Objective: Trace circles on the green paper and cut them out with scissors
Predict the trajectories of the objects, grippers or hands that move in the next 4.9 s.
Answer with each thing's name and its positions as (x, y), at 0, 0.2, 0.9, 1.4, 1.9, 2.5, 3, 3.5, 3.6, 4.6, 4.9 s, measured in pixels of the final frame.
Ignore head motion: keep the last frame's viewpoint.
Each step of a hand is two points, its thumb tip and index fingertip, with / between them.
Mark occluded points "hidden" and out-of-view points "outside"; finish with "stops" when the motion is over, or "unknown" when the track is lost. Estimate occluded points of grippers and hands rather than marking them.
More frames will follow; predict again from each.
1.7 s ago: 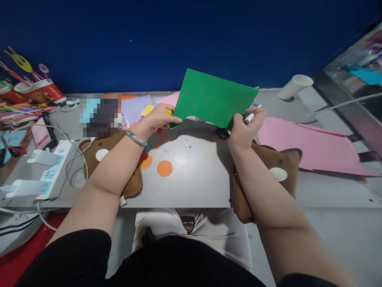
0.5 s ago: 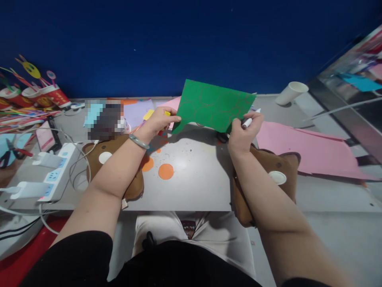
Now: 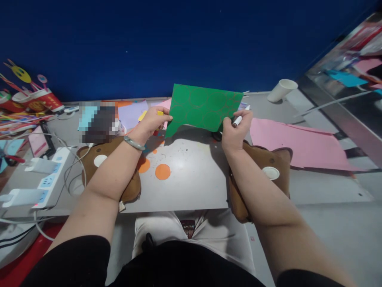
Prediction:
green paper sheet: (203, 108) (203, 108) (202, 108) (202, 108) (179, 143) (177, 151) stops
yellow glue stick with red cap: (159, 114) (159, 114) (159, 114) (158, 113) (156, 106) (177, 123) (179, 126) stops
white marker pen: (239, 120) (239, 120) (238, 120) (238, 120) (208, 129) (206, 134) (209, 130) stops
left hand: (170, 119)/(169, 116) (170, 119)/(169, 116) (170, 119)/(169, 116) (168, 116)/(169, 112) (157, 96)/(151, 95) (182, 123)/(180, 115) (181, 130)/(180, 122) (182, 130)/(178, 124) stops
right hand: (224, 120)/(233, 116) (224, 120)/(233, 116) (224, 121)/(232, 116) (223, 121)/(231, 116) (201, 138)/(203, 131) (201, 146)/(199, 139) stops

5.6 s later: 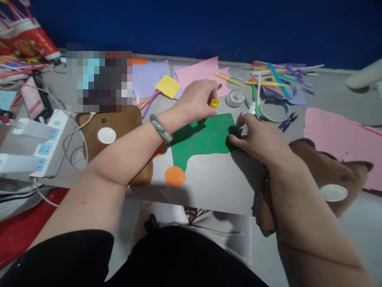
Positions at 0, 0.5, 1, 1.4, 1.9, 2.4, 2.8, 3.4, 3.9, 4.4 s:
left hand: (208, 112)/(210, 103) (211, 108)/(216, 106) (210, 107)/(217, 105) (207, 108)/(213, 105) (208, 109)/(214, 106) (209, 109)/(214, 105) (211, 109)/(215, 105) (210, 109)/(212, 105) stops

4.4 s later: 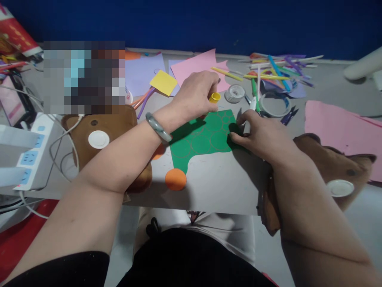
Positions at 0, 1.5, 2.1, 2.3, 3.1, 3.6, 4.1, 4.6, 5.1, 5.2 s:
white marker pen: (252, 106) (254, 105) (268, 113) (253, 112) (233, 114) stops
right hand: (233, 135)/(236, 124) (233, 134)/(236, 124) (253, 106)/(250, 93) (239, 105)/(239, 106) (217, 109)/(216, 110) (218, 111)/(215, 111) (221, 112)/(216, 115) (221, 114)/(214, 112) stops

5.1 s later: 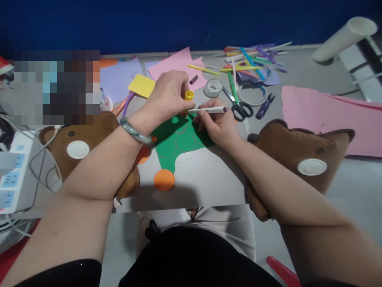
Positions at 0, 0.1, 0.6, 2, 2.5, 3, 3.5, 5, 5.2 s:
yellow glue stick with red cap: (187, 100) (187, 100) (189, 100) (189, 101) (190, 97) (190, 97) (190, 96) (189, 91) (192, 109)
white marker pen: (209, 109) (210, 109) (208, 110) (212, 111) (196, 127) (192, 128) (193, 129) (227, 101) (226, 102)
left hand: (187, 105)/(183, 96) (187, 105)/(183, 96) (189, 105)/(184, 97) (188, 104)/(186, 98) (186, 103)/(184, 95) (187, 104)/(184, 97) (188, 106)/(184, 96) (226, 129)/(215, 108) (209, 122)/(200, 106)
right hand: (198, 111)/(194, 109) (197, 111)/(194, 109) (197, 111)/(194, 110) (199, 111)/(194, 111) (189, 127)/(182, 122) (189, 128)/(180, 121) (189, 129)/(181, 122) (215, 97)/(206, 94) (214, 97)/(206, 97)

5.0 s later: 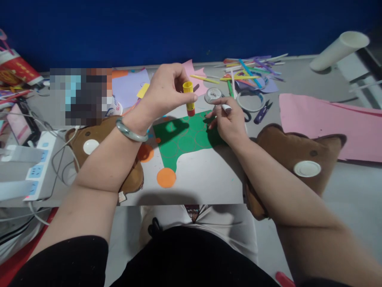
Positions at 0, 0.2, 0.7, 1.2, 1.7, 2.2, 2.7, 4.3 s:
yellow glue stick with red cap: (189, 99) (193, 114) (196, 123) stops
white marker pen: (226, 108) (225, 108) (224, 109) (223, 109) (223, 110) (229, 123) (238, 144) (206, 152)
left hand: (221, 131)/(212, 113) (208, 125)/(200, 112) (197, 129)/(195, 118) (194, 128)/(194, 119) (196, 130)/(194, 121) (193, 128)/(193, 122) (194, 127)/(199, 123) (191, 127)/(197, 124)

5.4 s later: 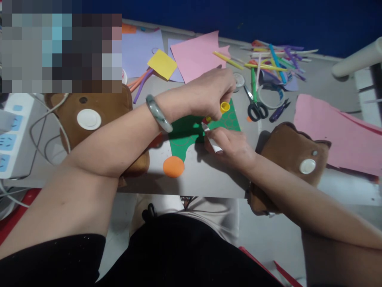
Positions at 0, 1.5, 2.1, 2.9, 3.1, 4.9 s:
white marker pen: hidden (236, 128) (245, 119) (248, 118) (260, 87) hidden
left hand: (214, 119)/(220, 112) (212, 115)/(216, 111) stops

